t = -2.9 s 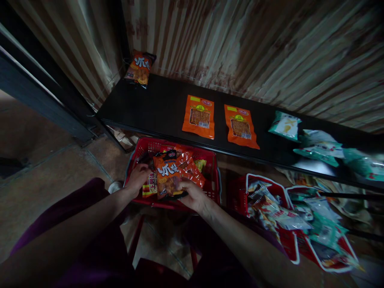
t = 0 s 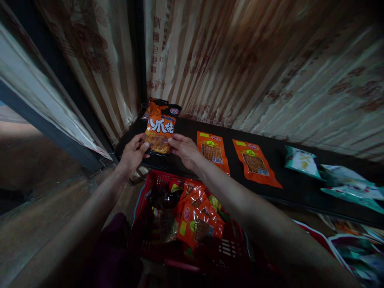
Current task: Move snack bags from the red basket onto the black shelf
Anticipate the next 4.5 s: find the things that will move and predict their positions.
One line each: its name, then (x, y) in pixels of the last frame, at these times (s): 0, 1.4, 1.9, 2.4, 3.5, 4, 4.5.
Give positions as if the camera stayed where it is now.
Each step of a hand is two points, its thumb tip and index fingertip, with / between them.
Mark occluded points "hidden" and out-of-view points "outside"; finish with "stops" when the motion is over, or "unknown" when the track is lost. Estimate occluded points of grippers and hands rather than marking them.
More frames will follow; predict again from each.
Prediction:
orange and black snack bag: (161, 128) (151, 123) (152, 123) stops
left hand: (151, 144)/(149, 135) (151, 121)/(141, 110) (154, 118)/(146, 112) (153, 119)/(146, 113) (153, 117)/(147, 108) (153, 117)/(146, 109) (155, 118)/(149, 110)

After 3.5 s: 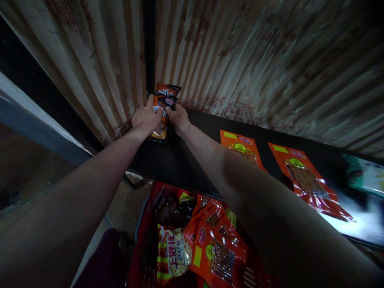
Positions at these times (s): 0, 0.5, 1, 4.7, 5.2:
flat orange snack packets: (218, 250) (218, 250) (218, 250) (190, 228) (188, 227)
left hand: (162, 109)/(153, 95) (162, 109)/(152, 96) (166, 110)/(157, 97) (205, 266)/(204, 251) (232, 248)/(221, 239)
right hand: (166, 107)/(166, 105) (168, 105)/(165, 104) (182, 110)/(185, 104) unknown

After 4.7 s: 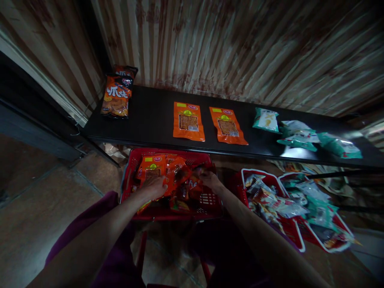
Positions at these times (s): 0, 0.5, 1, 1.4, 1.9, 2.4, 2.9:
orange and black snack bag: hidden (178, 185) (179, 189) (180, 190) (186, 192) (184, 195) (174, 187)
left hand: (166, 186)/(168, 181) (177, 169)/(174, 169) (178, 179)/(172, 173) (178, 171)/(173, 168) (177, 166)/(173, 166) (176, 166)/(166, 165) (167, 165)/(167, 164)

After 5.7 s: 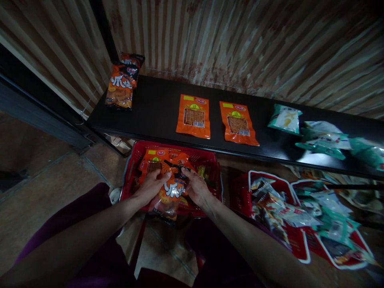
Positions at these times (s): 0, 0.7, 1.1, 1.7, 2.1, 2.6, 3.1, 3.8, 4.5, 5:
orange and black snack bag: (171, 189) (170, 194) (172, 192) (181, 181) (180, 181) (164, 170) (163, 164) (167, 165) (164, 165) (169, 168)
right hand: (181, 168)/(184, 171) (181, 168)/(182, 171) (184, 166)/(185, 169) (193, 159)/(195, 161) (190, 160)/(191, 162) (177, 171)/(176, 173) (170, 182)/(172, 181) (172, 184)/(175, 181) (179, 175)/(177, 176) (176, 175)/(176, 176)

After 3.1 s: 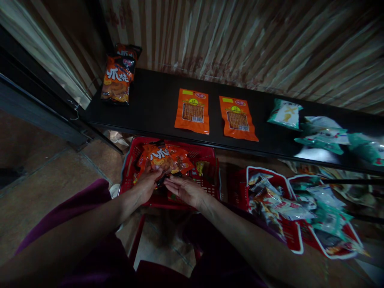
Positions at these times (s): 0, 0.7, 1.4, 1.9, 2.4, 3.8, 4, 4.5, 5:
orange and black snack bag: (161, 160) (165, 161) (162, 161) (167, 163) (162, 166) (158, 167) (163, 167) (158, 171) (162, 174)
left hand: (163, 170)/(162, 167) (163, 167)/(165, 166) (166, 170)/(164, 166) (169, 178)/(165, 171) (162, 162)/(154, 151) (150, 154)/(149, 154) (155, 150)/(158, 151) (157, 159)/(160, 158) (156, 160)/(160, 158)
right hand: (169, 177)/(170, 177) (170, 179)/(173, 177) (177, 170)/(176, 171) (174, 171)/(174, 171) unknown

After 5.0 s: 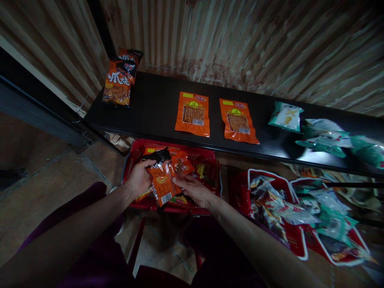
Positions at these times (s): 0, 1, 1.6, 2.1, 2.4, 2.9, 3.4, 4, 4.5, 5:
orange and black snack bag: (162, 178) (158, 176) (159, 171) (160, 172) (161, 174) (160, 178) (158, 175) (159, 179) (162, 182) (173, 175)
left hand: (156, 163)/(160, 161) (149, 155)/(150, 154) (143, 152)/(147, 151) (147, 150)/(150, 151) (150, 153)/(148, 152) (152, 158)/(149, 156) (150, 156)/(147, 154) (153, 164)/(151, 163) (153, 157)/(153, 161) (156, 161)/(155, 157)
right hand: (173, 179)/(172, 177) (172, 186)/(169, 177) (176, 186)/(175, 176) (177, 187)/(176, 181) (182, 190)/(177, 184) (182, 192)/(173, 185) (182, 184)/(176, 166) (165, 205)/(159, 174) (165, 202)/(165, 169) (183, 180)/(170, 179)

